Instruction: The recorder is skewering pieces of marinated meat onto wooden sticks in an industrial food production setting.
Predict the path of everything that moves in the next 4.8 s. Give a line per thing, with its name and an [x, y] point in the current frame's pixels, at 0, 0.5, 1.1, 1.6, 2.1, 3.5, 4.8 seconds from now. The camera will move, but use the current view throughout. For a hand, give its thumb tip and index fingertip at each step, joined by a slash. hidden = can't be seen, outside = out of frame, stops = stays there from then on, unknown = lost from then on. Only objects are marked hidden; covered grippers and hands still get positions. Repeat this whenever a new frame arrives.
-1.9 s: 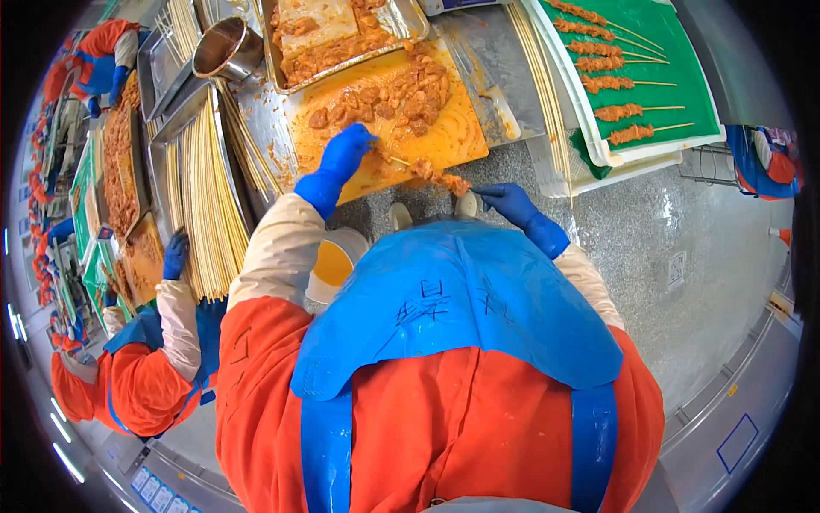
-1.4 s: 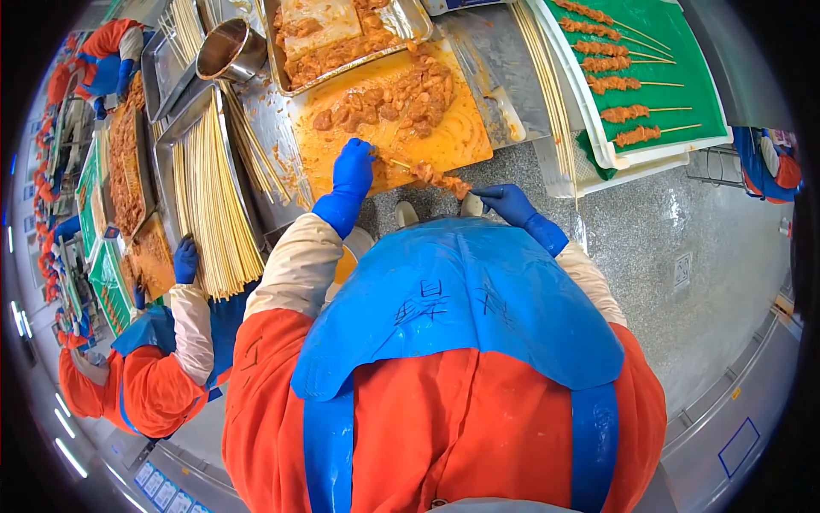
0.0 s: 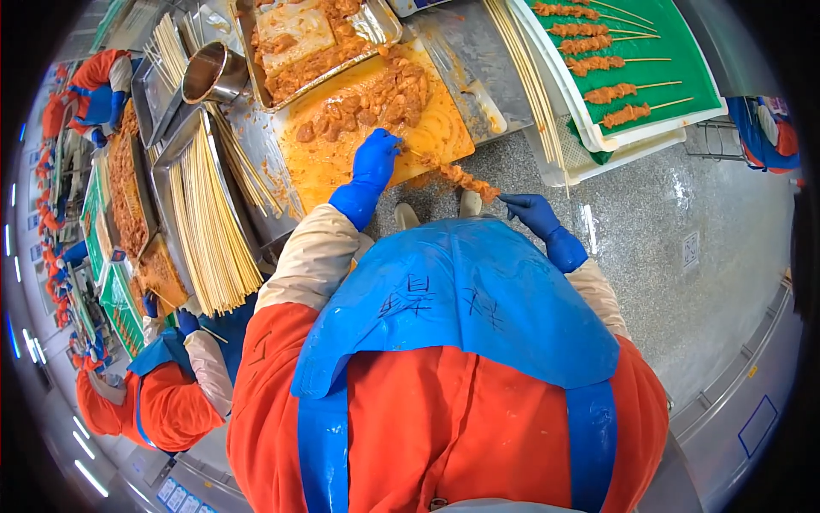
wooden skewer loaded with meat: [474, 185] [458, 172] [474, 186] [463, 191] [462, 188] [451, 173] [471, 177]
left hand: [386, 144]/[389, 135] [389, 146]/[393, 142] [378, 146]/[380, 138] [362, 135]/[366, 124] [383, 112]/[385, 99] [339, 142]/[337, 131] [388, 146]/[388, 131]
right hand: [497, 199]/[488, 189] [484, 182]/[472, 172] [498, 201]/[488, 190] [491, 204]/[481, 194] [490, 200]/[479, 189] [479, 184]/[467, 175] [503, 192]/[492, 181]

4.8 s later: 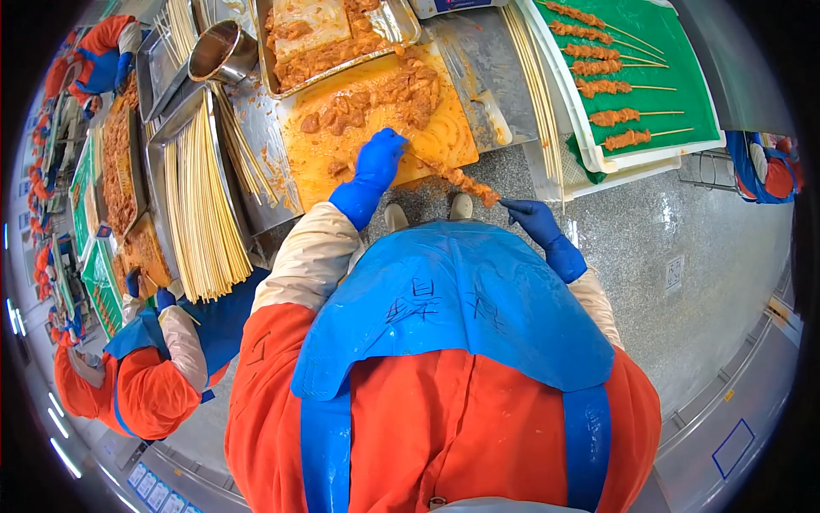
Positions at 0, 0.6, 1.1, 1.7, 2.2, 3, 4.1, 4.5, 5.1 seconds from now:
wooden skewer loaded with meat: [471, 186] [474, 180] [473, 176] [452, 177] [444, 173] [431, 167] [419, 175] [412, 169] outside
left hand: [393, 147]/[395, 132] [389, 145]/[390, 135] [394, 149]/[398, 143] [362, 137]/[366, 127] [360, 144]/[362, 131] [365, 144]/[366, 139] [355, 144]/[356, 133] [350, 147]/[353, 129] [364, 149]/[345, 121]
right hand: [502, 204]/[492, 192] [505, 195]/[494, 185] [506, 187]/[496, 178] [483, 192]/[472, 182] [481, 188]/[469, 179] [466, 187]/[457, 178] [450, 190]/[441, 181] [442, 182]/[433, 173] [445, 2]/outside

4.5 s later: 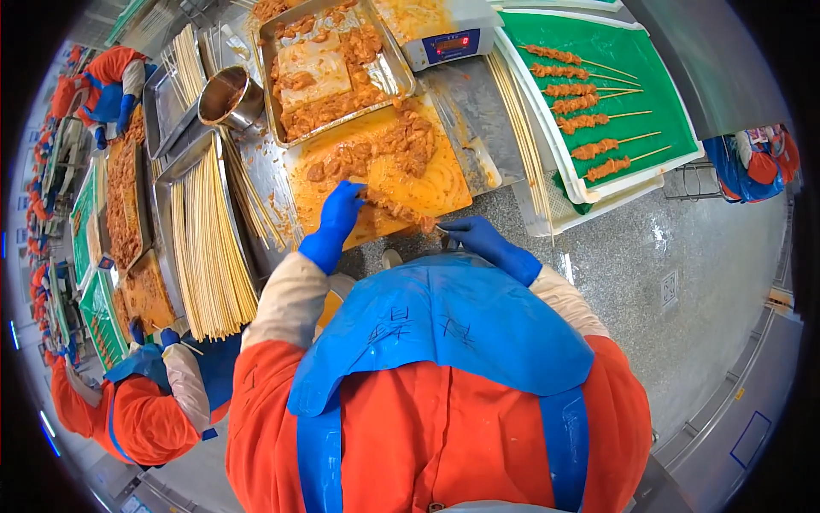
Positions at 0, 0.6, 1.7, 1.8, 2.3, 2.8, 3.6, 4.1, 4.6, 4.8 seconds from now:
wooden skewer loaded with meat: [410, 215] [432, 34] [423, 99] [422, 131] [420, 168] [383, 175] [455, 147] [471, 153] [467, 139] [464, 138]
left hand: [352, 196]/[354, 179] [365, 198]/[347, 171] [350, 153]/[350, 136] [373, 143]/[374, 118] [404, 150]/[415, 128] [293, 122]/[304, 113] [376, 87]/[388, 82] [396, 84]/[401, 83] [433, 124]/[444, 121] [458, 137]/[463, 130]
right hand: [438, 226]/[430, 218] [434, 56]/[428, 46] [447, 129]/[432, 128] [448, 154]/[432, 156] [441, 187]/[432, 181] [430, 208]/[420, 204] [499, 185]/[490, 176] [508, 189]/[499, 183] [498, 183]/[489, 175] [493, 178]/[487, 170]

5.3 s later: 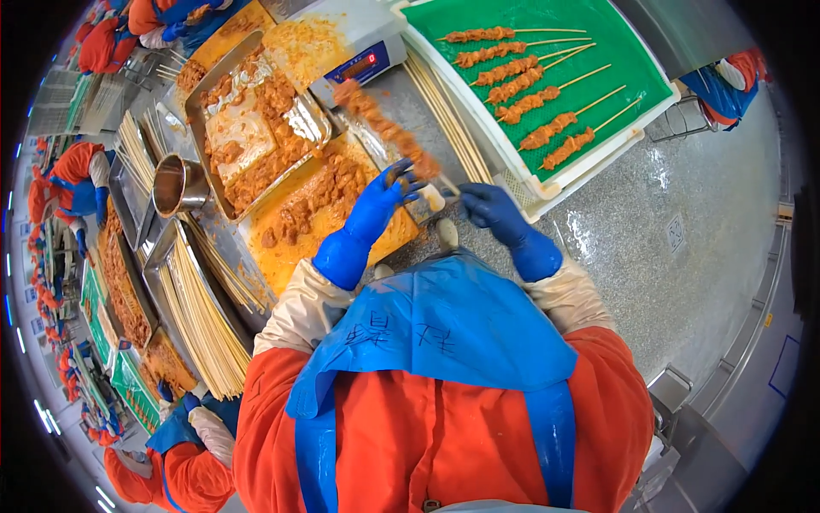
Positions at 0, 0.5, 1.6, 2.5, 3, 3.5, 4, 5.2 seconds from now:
wooden skewer loaded with meat: [407, 147] [491, 12] [463, 5] [463, 5] [463, 5] [463, 5] [463, 5] hidden
long wooden skewer: hidden hidden hidden [446, 100] [441, 97] [469, 99] [432, 239] [419, 262]
left hand: [390, 171]/[398, 155] [320, 214]/[324, 207] [317, 247]/[319, 240] [328, 273]/[326, 262] [317, 265]/[315, 260] [290, 269]/[285, 265] [217, 229]/[210, 221] [330, 252]/[327, 242]
right hand: [452, 194]/[442, 186] [511, 5]/[512, 4] [507, 28]/[503, 22] [438, 110]/[436, 91] [436, 106]/[442, 98] [461, 105]/[462, 97] [451, 255]/[445, 246] [447, 273]/[433, 262]

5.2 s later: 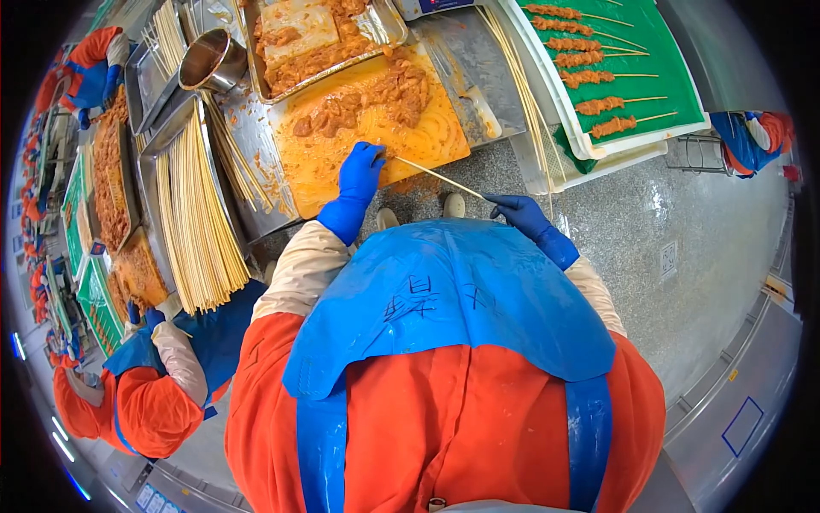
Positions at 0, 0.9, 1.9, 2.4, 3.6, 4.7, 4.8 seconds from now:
long wooden skewer: [461, 187] [453, 187] [435, 191] [460, 196] [468, 201] [453, 186] [463, 196]
marinated meat piece: [386, 154] [388, 165] [393, 179] [469, 201] [479, 209] [451, 184] [464, 196]
left hand: [373, 153]/[374, 142] [373, 163]/[379, 155] [375, 171]/[380, 164] [395, 126]/[400, 120] [362, 143]/[365, 129] [358, 140]/[363, 131] [349, 140]/[347, 127]
right hand: [489, 203]/[477, 190] [477, 198]/[460, 185] [449, 196]/[439, 187] [490, 211]/[478, 199] [498, 220]/[486, 209] [472, 198]/[460, 185] [484, 208]/[473, 196]

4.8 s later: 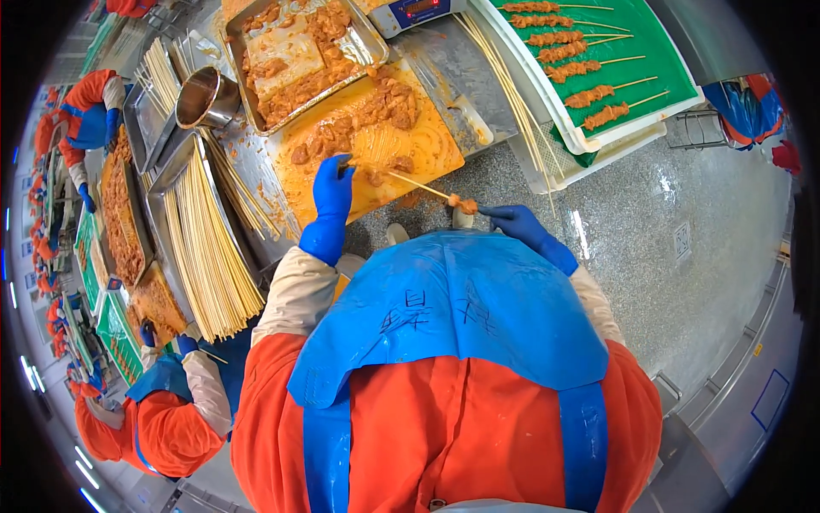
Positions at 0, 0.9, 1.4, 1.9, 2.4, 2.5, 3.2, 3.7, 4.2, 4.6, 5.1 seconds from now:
long wooden skewer: [461, 204] [463, 205] [460, 200] [461, 201] [456, 207] [457, 207] [455, 209] [449, 212] [445, 205] [393, 195] [440, 194]
marinated meat piece: [463, 204] [467, 206] [466, 202] [461, 201] [456, 208] [457, 207] [458, 209] [449, 212] [445, 205] [392, 195] [445, 195]
marinated meat piece: hidden hidden hidden hidden [347, 187] [350, 188] [365, 194] [361, 198] [366, 193] [365, 192] [426, 190]
left hand: [344, 162]/[340, 150] [367, 179]/[370, 171] [363, 177]/[363, 170] [310, 141]/[312, 136] [334, 187]/[338, 176] [336, 187]/[338, 177] [349, 189]/[351, 182] [343, 191]/[346, 185] [345, 188]/[347, 184] [341, 187]/[344, 181] [350, 122]/[349, 110]
right hand: [483, 214]/[471, 203] [485, 210]/[473, 202] [485, 208]/[472, 200] [480, 211]/[469, 201] [478, 214]/[465, 205] [478, 212]/[465, 204] [478, 210]/[464, 203] [473, 213]/[459, 203] [470, 211]/[452, 201] [410, 196]/[392, 191] [464, 201]/[450, 190]

